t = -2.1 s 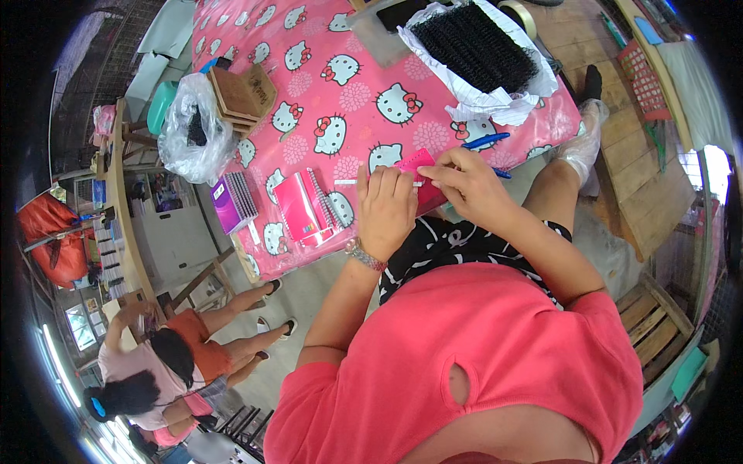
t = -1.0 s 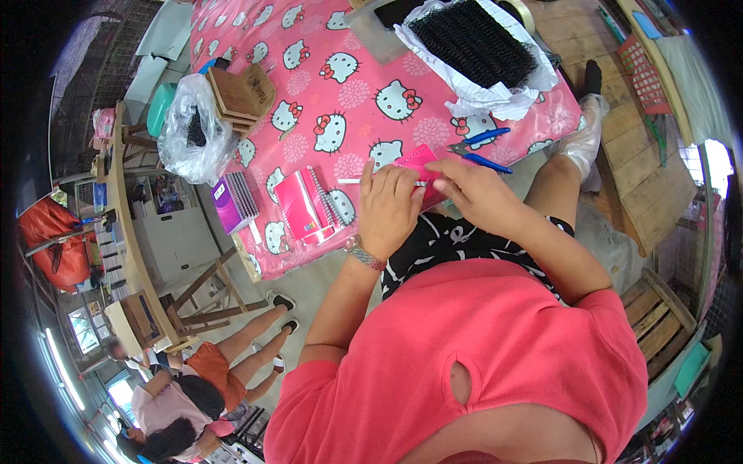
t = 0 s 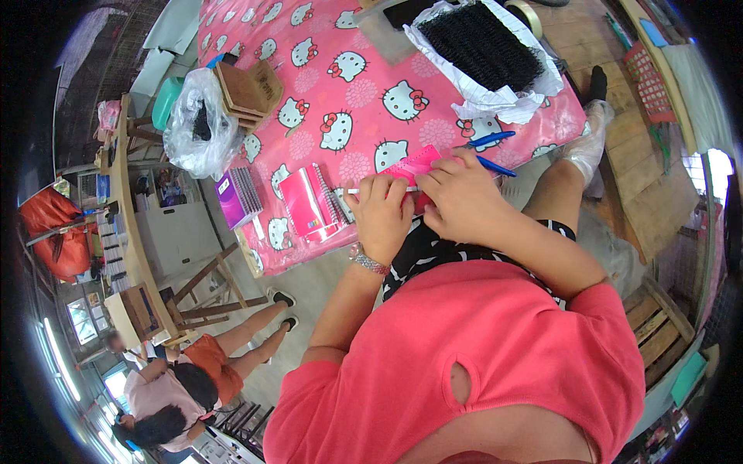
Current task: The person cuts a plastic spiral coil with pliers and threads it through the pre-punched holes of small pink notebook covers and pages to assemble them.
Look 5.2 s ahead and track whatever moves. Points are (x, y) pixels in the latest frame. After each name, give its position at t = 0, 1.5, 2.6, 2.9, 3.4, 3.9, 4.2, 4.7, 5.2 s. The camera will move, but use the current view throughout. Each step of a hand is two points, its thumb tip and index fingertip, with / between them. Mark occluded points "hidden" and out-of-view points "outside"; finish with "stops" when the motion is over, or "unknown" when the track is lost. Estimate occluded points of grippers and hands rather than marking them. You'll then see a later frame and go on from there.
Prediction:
small pink notebook: (401, 194) (397, 194) (394, 200) (400, 205) (534, 199) (553, 222) (554, 216) (562, 221) (556, 226)
black plastic spiral coil: (413, 188) hidden (382, 189) (475, 200) (600, 222) (591, 246) (586, 257) (580, 263) (574, 270)
left hand: (412, 197)/(404, 185) (399, 196)/(388, 181) (382, 195)/(379, 185) (388, 201)/(386, 192) (528, 200)/(535, 192) (556, 226)/(558, 220) (553, 218)/(555, 213) (561, 228)/(567, 220) (559, 231)/(562, 224)
right hand: (427, 206)/(421, 179) (418, 200)/(411, 185) (397, 188)/(392, 181) (407, 200)/(400, 192) (552, 214)/(557, 205) (563, 233)/(568, 230) (563, 231)/(567, 225) (566, 243)/(570, 233) (559, 237)/(561, 228)

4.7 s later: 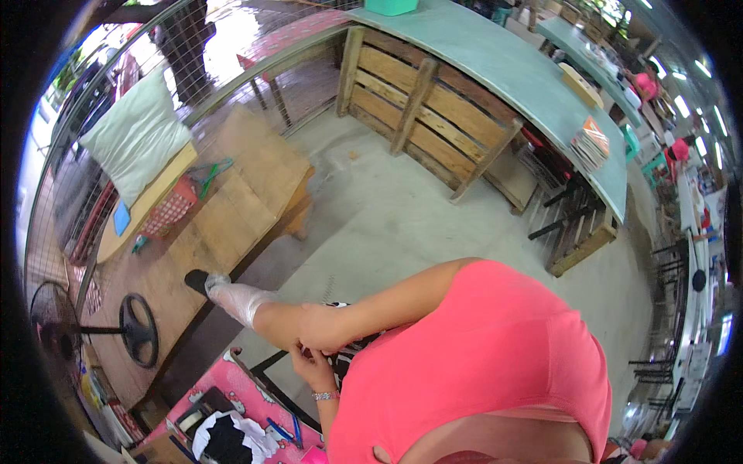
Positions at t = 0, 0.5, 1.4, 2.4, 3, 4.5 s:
blue-handled cutting pliers: (289, 435) (289, 435) (289, 435) (296, 432) outside (361, 451)
small pink notebook: (305, 351) (313, 347) (306, 348) outside (328, 458) (353, 458)
black plastic spiral coil: (334, 296) (343, 298) (316, 321) outside outside (349, 451)
left hand: (312, 342)/(304, 338) (317, 338)/(310, 337) (303, 344)/(304, 336) outside outside (370, 459)/(375, 443)
right hand: (319, 345)/(310, 340) (320, 344)/(313, 340) (316, 345)/(312, 339) (310, 427)/(279, 424) outside (356, 436)/(345, 445)

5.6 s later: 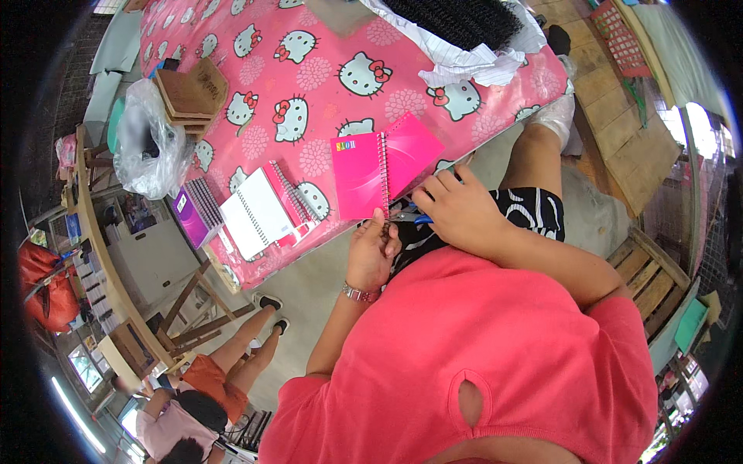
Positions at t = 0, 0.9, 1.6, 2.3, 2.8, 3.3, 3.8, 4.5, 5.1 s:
blue-handled cutting pliers: (414, 215) (421, 208) (419, 214) (451, 210) (447, 208) (449, 207) (445, 209) (445, 211) (466, 171)
left hand: (374, 208)/(394, 214) (376, 205)/(390, 219) (378, 207)/(396, 219) (116, 161)/(125, 159) (231, 256)/(238, 255) (236, 234)/(239, 228) (245, 238)/(245, 236) (249, 240)/(240, 236) (344, 192)/(333, 189)
right hand: (433, 214)/(425, 198) (434, 216)/(427, 193) (421, 228)/(427, 220) (445, 228)/(443, 208) (442, 225)/(443, 204) (444, 225)/(443, 202) (441, 226)/(438, 202) (442, 225)/(439, 200) (456, 191)/(449, 165)

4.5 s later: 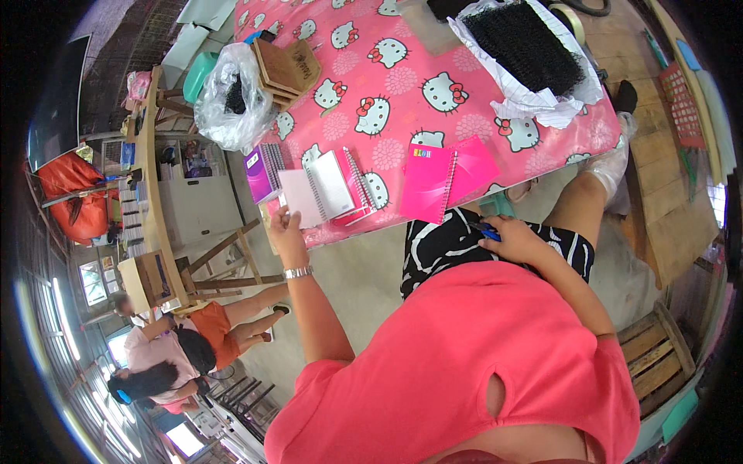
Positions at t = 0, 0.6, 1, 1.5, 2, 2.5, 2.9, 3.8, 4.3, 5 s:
blue-handled cutting pliers: (489, 232) (515, 198) (498, 130) (509, 136) stops
small pink notebook: (426, 183) (419, 184) (331, 182) (333, 176) (338, 181) stops
small pink notebook: (469, 168) (469, 168) (469, 168) (469, 168) (478, 161) (477, 172) (482, 184) (481, 189) (491, 189) (484, 187)
black plastic spiral coil: (448, 184) (439, 188) (350, 181) (350, 176) (357, 180) stops
black plastic spiral coil: hidden hidden hidden hidden (524, 25) (493, 145) (479, 174) (472, 186) (471, 187) (459, 183)
left hand: (305, 209)/(297, 204) (404, 190)/(395, 185) (334, 199)/(315, 195) (346, 193)/(333, 197) (445, 156)/(445, 142) (424, 179)/(432, 169) (440, 187)/(436, 174) (449, 190)/(456, 176) (450, 191)/(457, 178) (445, 191)/(445, 176)
right hand: (483, 244)/(486, 221) (502, 213)/(502, 190) (495, 135)/(501, 106) (515, 53)/(523, 43) (520, 24)/(521, 9) (505, 153)/(493, 133) (492, 182)/(481, 169) (489, 195)/(482, 175) (473, 201)/(474, 180) (467, 194)/(464, 181)

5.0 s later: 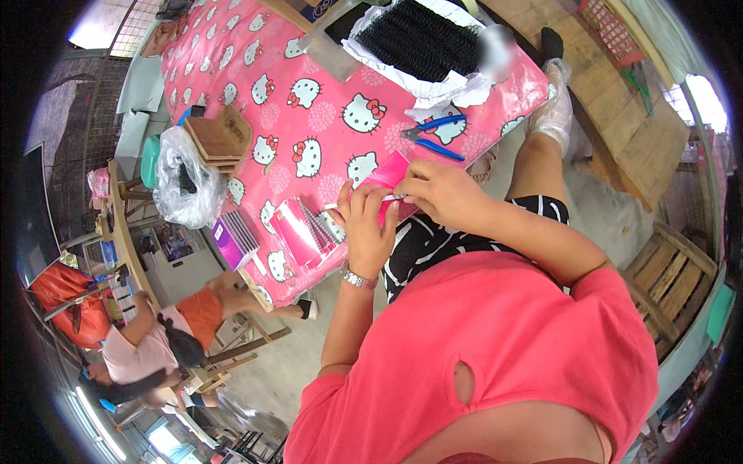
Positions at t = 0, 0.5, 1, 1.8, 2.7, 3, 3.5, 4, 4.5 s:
small pink notebook: (387, 205) (389, 206) (390, 205) (388, 207) (384, 204) (380, 205) (366, 208) (363, 212) (370, 207)
black plastic spiral coil: (399, 196) (400, 196) (397, 195) (391, 198) hidden hidden hidden (356, 203) (355, 201)
left hand: (392, 207)/(387, 193) (394, 207)/(384, 192) (397, 205)/(385, 193) (397, 206)/(386, 195) (393, 206)/(380, 192) (387, 207)/(376, 192) (372, 206)/(361, 193) (361, 208)/(356, 196) (361, 205)/(352, 197)
right hand: (411, 203)/(403, 193) (419, 204)/(406, 187) (411, 203)/(406, 193) (417, 215)/(412, 197) (413, 213)/(409, 198) (403, 215)/(398, 201) (389, 212)/(382, 199) (386, 211)/(380, 200) (387, 218)/(385, 198)

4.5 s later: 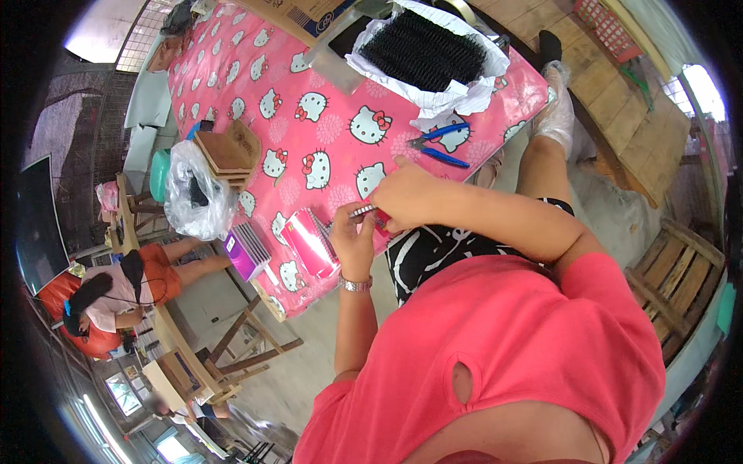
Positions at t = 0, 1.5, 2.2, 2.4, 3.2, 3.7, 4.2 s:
blue-handled cutting pliers: (438, 142) (391, 238) (447, 228) (438, 229) (422, 242) (427, 237) (429, 237)
small pink notebook: (380, 216) (385, 197) (384, 211) (387, 206) stops
black plastic spiral coil: (366, 210) (380, 193) (386, 217) (391, 215) (405, 209) stops
left hand: (371, 214)/(362, 206) (360, 222)/(359, 214) (369, 193)/(373, 183) (391, 178)/(391, 167) (387, 235)/(399, 249) stops
right hand: (396, 226)/(395, 206) (405, 255)/(382, 221) (454, 245)/(437, 228) (451, 240)/(440, 219) (431, 238)/(428, 227) (437, 244)/(430, 223) (438, 245)/(430, 224)

